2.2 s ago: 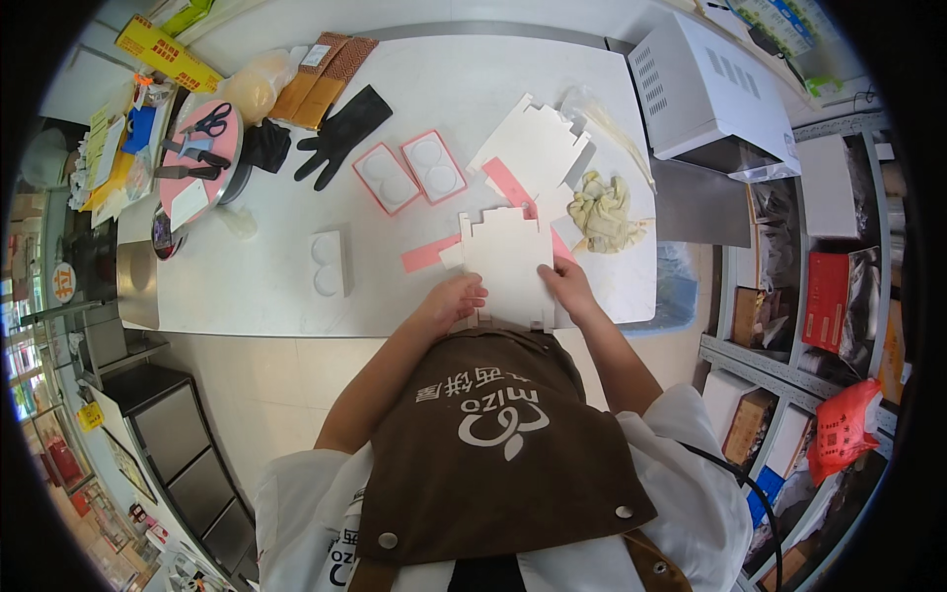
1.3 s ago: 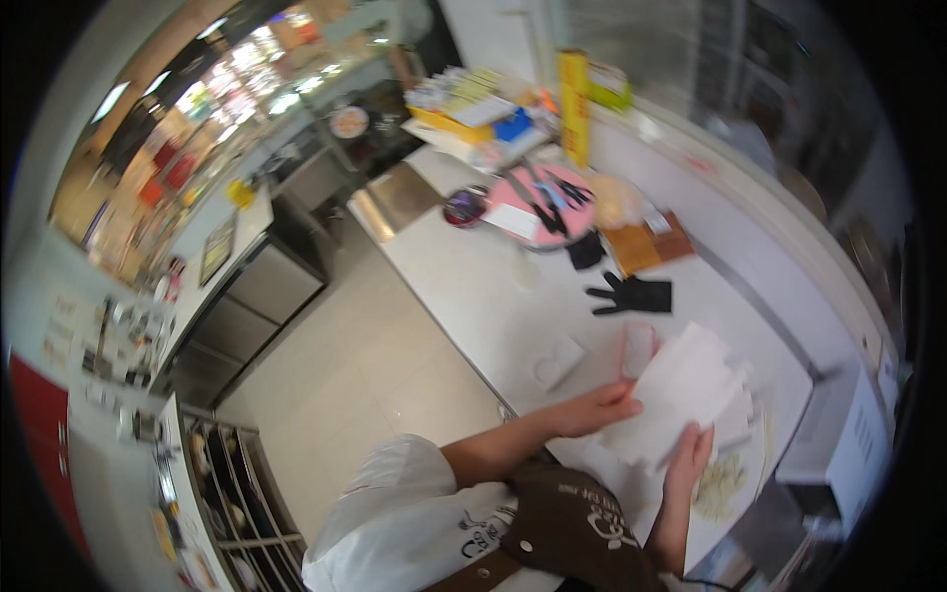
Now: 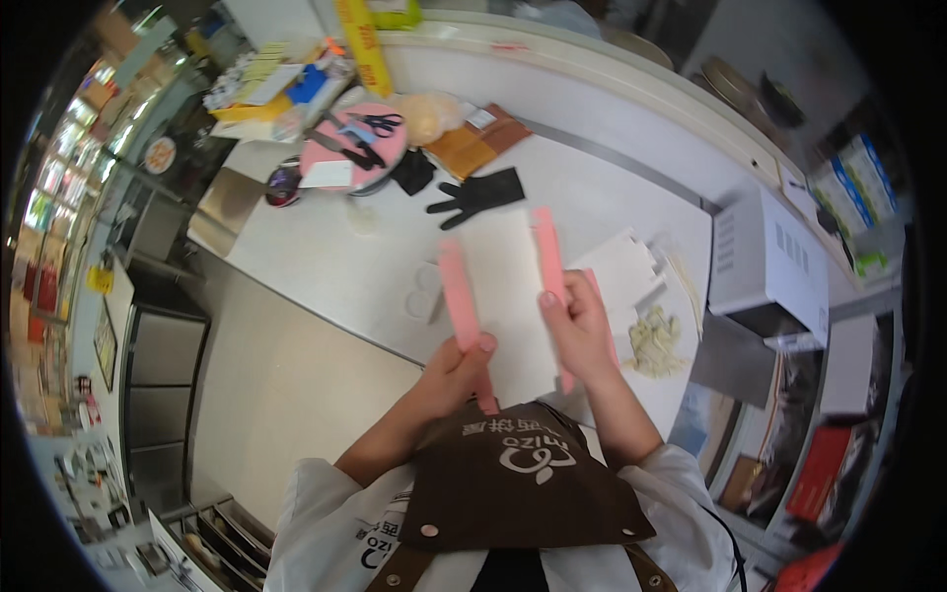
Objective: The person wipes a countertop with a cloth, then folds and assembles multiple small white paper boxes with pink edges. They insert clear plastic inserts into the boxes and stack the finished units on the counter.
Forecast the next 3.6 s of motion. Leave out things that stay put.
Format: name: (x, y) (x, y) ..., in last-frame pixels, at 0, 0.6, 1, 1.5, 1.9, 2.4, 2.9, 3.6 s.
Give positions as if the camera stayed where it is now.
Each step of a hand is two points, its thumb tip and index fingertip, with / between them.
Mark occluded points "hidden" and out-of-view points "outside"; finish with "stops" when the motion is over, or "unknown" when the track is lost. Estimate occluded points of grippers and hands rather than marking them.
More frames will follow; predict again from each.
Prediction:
white paper box blank with pink edges: (509, 308) (519, 307) (523, 325) (521, 338) (523, 340) (533, 345) (535, 341) (532, 337)
left hand: (485, 327)/(501, 333) (486, 288)/(481, 245) (491, 287)/(502, 253) (497, 290)/(507, 272) (499, 293)/(511, 272) (503, 302)/(521, 278) (525, 303)/(531, 284) (537, 287)/(543, 281)
right hand: (548, 295)/(542, 272) (557, 306)/(567, 269) (557, 305)/(560, 265) (551, 309)/(544, 274) (556, 313)/(544, 283) (566, 319)/(555, 286) (566, 316)/(562, 286) (558, 287)/(555, 283)

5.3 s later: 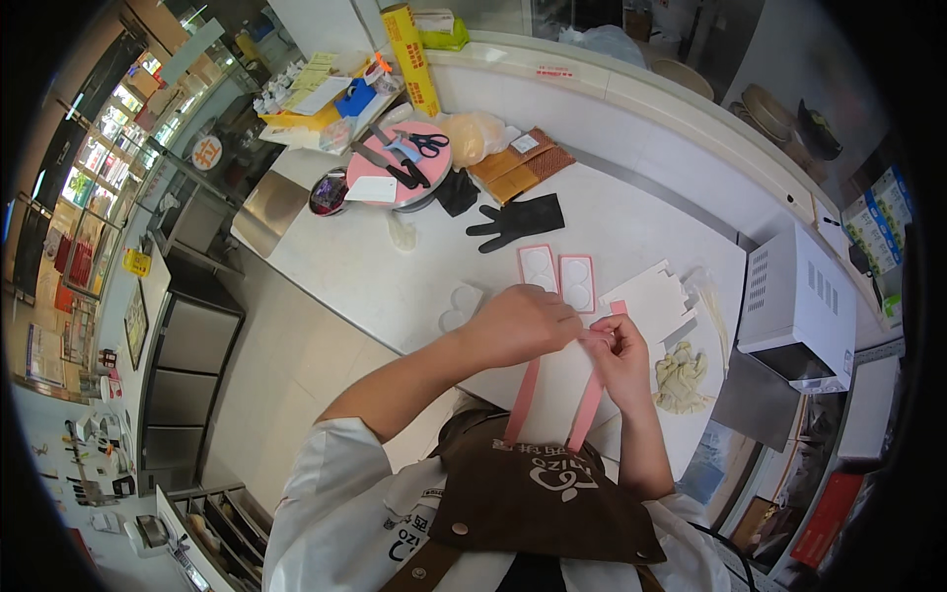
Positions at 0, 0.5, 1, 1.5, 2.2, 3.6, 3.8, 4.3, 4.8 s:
white paper box blank with pink edges: (559, 385) (558, 382) (555, 382) (559, 381) (561, 368) (554, 364) (540, 359) (551, 364) (554, 372)
left hand: (556, 333)/(557, 328) (560, 342)/(565, 333) (575, 336)/(568, 328) (571, 335)/(573, 325) (565, 314)/(574, 298) (557, 319)/(563, 306) (559, 291)/(569, 295) (560, 295)/(578, 299) (558, 309)/(569, 302)
right hand: (585, 336)/(592, 322) (586, 352)/(590, 334) (583, 341)/(590, 331) (588, 333)/(589, 326) (586, 313)/(595, 313) (576, 317)/(585, 317) (577, 313)/(585, 316) (573, 310)/(583, 314) (565, 314)/(577, 318)

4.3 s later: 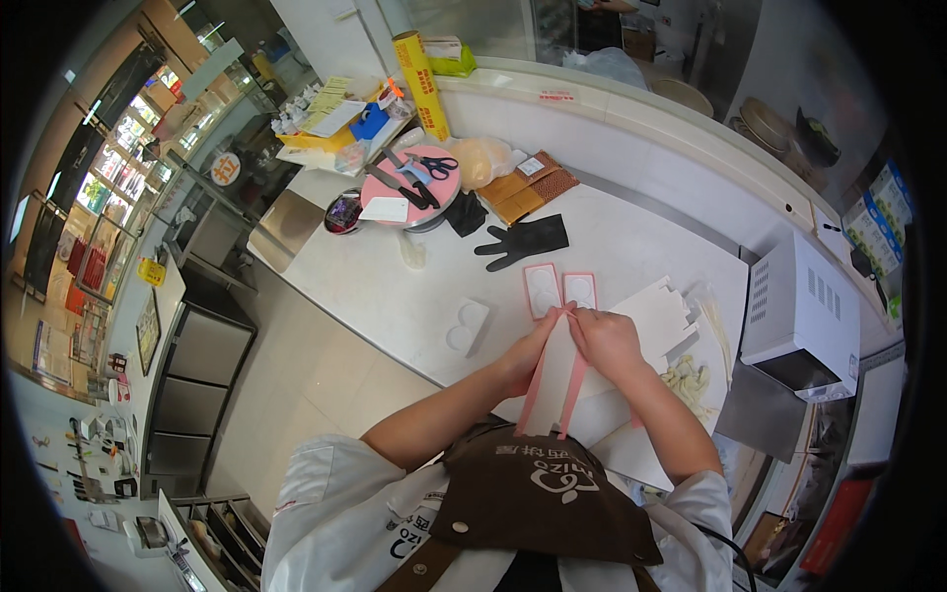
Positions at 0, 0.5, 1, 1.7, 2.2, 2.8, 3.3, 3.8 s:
white paper box blank with pink edges: (552, 373) (555, 381) (549, 376) (550, 376) (567, 372) (533, 410) (517, 422) (520, 420)
left hand: (559, 307)/(578, 312) (558, 320)/(570, 314) (553, 320)/(556, 311) (552, 323)/(558, 317) (545, 323)/(550, 315) (508, 391)/(511, 381) (502, 400)/(517, 394) (497, 399)/(512, 391)
right hand: (572, 321)/(582, 325) (565, 325)/(577, 329) (565, 322)/(569, 320) (575, 327)/(569, 319) (580, 343)/(577, 322) (557, 399)/(545, 384) (546, 416)/(535, 400) (554, 410)/(529, 396)

